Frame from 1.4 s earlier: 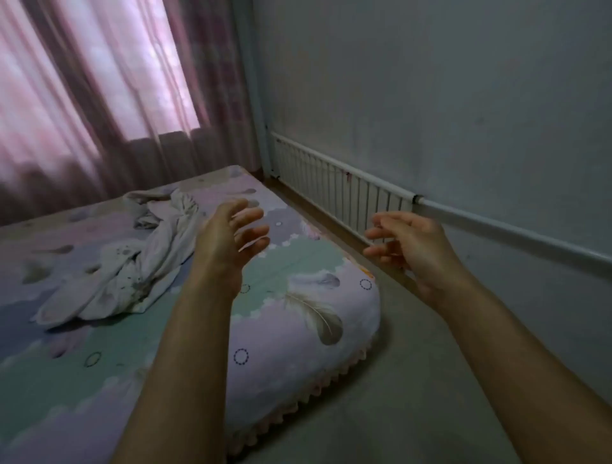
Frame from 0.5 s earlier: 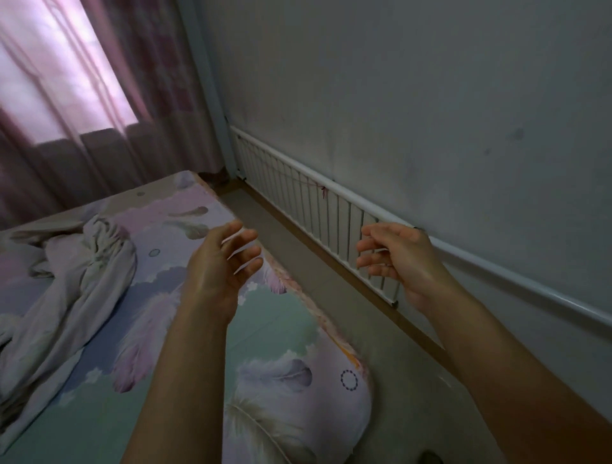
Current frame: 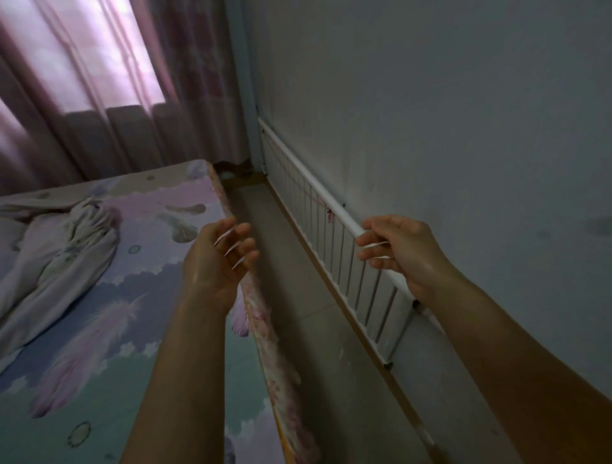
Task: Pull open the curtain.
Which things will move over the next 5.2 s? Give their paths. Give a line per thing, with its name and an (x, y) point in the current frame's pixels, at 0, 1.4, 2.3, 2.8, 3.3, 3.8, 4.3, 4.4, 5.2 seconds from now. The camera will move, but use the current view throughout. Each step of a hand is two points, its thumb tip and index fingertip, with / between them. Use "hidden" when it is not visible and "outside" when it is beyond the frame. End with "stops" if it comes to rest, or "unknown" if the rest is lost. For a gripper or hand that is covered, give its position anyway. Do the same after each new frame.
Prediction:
pink patterned curtain panel: (17, 144) (17, 144) (17, 144) (17, 144) (17, 144) (17, 144) (17, 144) outside outside
left hand: (226, 223)/(237, 218) (192, 96)/(196, 95) (156, 70)/(159, 67) (139, 67)/(141, 65) (127, 65)/(128, 63) (95, 66)/(96, 64) (31, 68)/(31, 66) (24, 69)/(21, 65) outside
right hand: (372, 222)/(361, 225) (253, 87)/(248, 87) (198, 74)/(194, 75) (166, 65)/(164, 65) (143, 61)/(142, 63) (111, 63)/(109, 66) (40, 65)/(33, 64) (27, 63)/(21, 63) outside

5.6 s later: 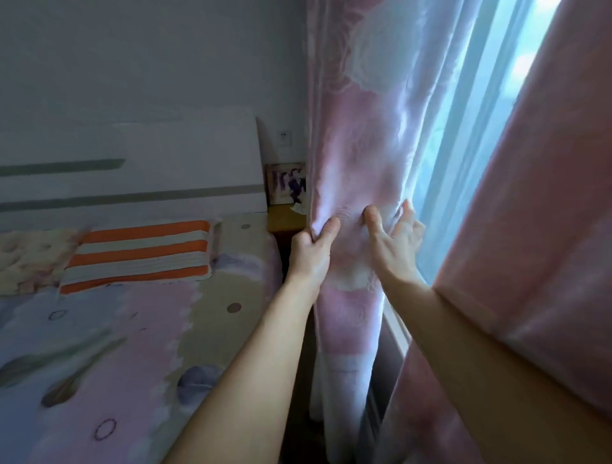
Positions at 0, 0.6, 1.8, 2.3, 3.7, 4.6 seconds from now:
pink patterned curtain panel: (359, 182) (355, 137) (335, 101) (333, 99) (324, 103) (319, 97)
left hand: (337, 219)/(340, 229) (314, 138)/(323, 142) (310, 95)/(307, 110) (312, 93)/(313, 107) (311, 111)/(305, 114) (332, 106)/(336, 110)
right hand: (370, 208)/(403, 198) (342, 130)/(370, 129) (325, 84)/(326, 92) (323, 88)/(327, 92) (323, 107)/(329, 109) (341, 107)/(336, 115)

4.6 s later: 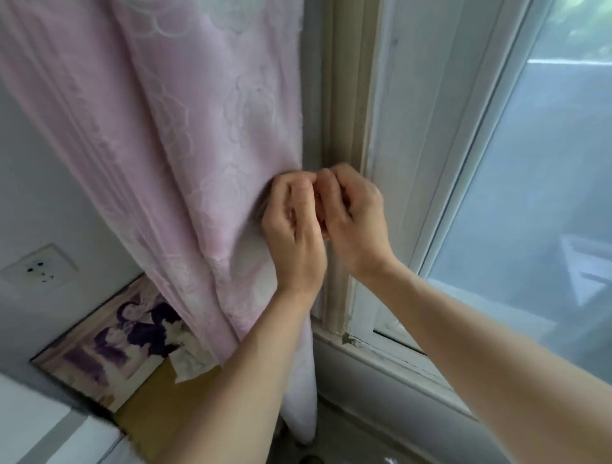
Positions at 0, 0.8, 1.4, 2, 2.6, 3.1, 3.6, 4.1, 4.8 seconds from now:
left hand: (298, 179)/(318, 188) outside unknown
right hand: (323, 172)/(325, 201) outside unknown

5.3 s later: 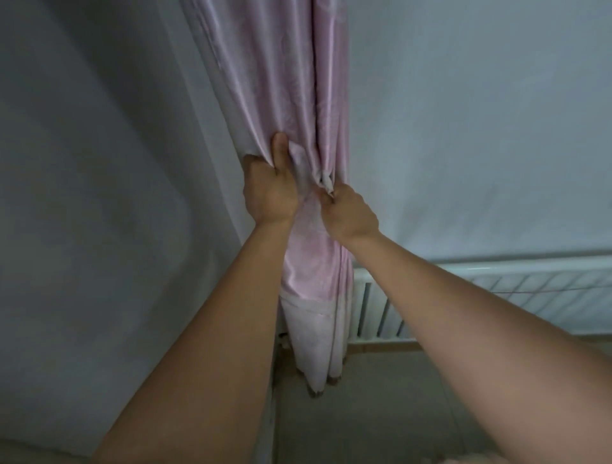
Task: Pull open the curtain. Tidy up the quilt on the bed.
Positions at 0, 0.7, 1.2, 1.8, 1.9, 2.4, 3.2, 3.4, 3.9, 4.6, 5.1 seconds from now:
pink patterned curtain panel: (306, 167) (342, 217) (257, 297) hidden hidden hidden hidden hidden hidden hidden hidden
left hand: (273, 131)/(270, 156) (362, 236)/(313, 224) (532, 325)/(474, 291) outside outside unknown
right hand: (319, 183)/(324, 190) (397, 252)/(397, 265) (594, 321)/(561, 342) outside outside unknown

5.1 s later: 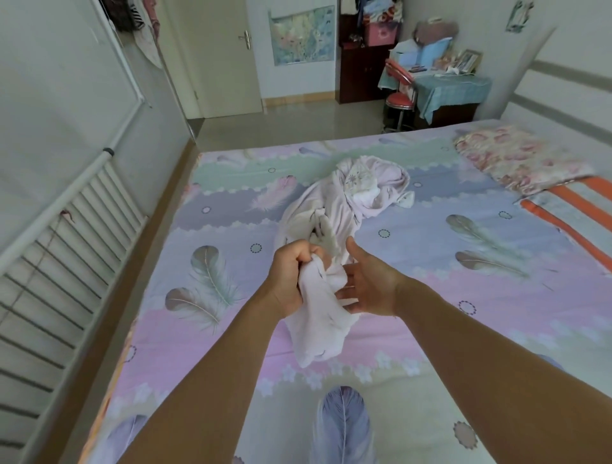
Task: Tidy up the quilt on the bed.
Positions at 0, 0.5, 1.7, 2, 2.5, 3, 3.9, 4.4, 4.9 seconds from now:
pale pink floral quilt: (320, 239) (318, 250) (305, 266) (308, 264) (337, 282) (367, 277) (415, 278) (408, 274) (467, 263)
left hand: (311, 261)/(302, 260) (292, 283)/(276, 281) (242, 249)/(248, 251) (238, 234)/(240, 237) (344, 235)/(338, 218) (416, 224)/(405, 235) (472, 265)/(469, 254) (501, 308)/(506, 304) outside
right hand: (346, 237)/(321, 279) (350, 251)/(349, 249) (349, 265)/(343, 265) (348, 240)/(350, 242) (341, 226)/(327, 207) (399, 233)/(391, 239) (500, 226)/(491, 257) (502, 236)/(497, 233) outside/(605, 209)

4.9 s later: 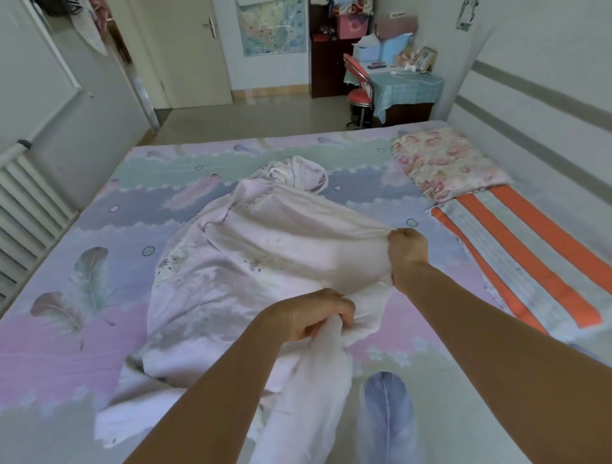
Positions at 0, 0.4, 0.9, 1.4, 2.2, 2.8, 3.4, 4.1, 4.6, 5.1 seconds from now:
pale pink floral quilt: (268, 282) (342, 297) (349, 289) (331, 285) (390, 277) (374, 277) (388, 284) (384, 289) (404, 300) (408, 304)
left hand: (350, 327)/(354, 319) (491, 342)/(482, 342) (434, 247)/(429, 270) (423, 281)/(436, 278) (436, 262)/(433, 259) (440, 303)/(426, 300) (441, 261)/(442, 256) (465, 290)/(454, 295) (450, 262)/(452, 252) (527, 282)/(520, 281)
right hand: (395, 239)/(384, 233) (497, 248)/(488, 247) (447, 270)/(437, 274) (414, 222)/(411, 248) (471, 249)/(471, 269) (444, 238)/(436, 236) (459, 236)/(457, 270) (490, 229)/(478, 229) (477, 258)/(476, 275) (486, 261)/(481, 267)

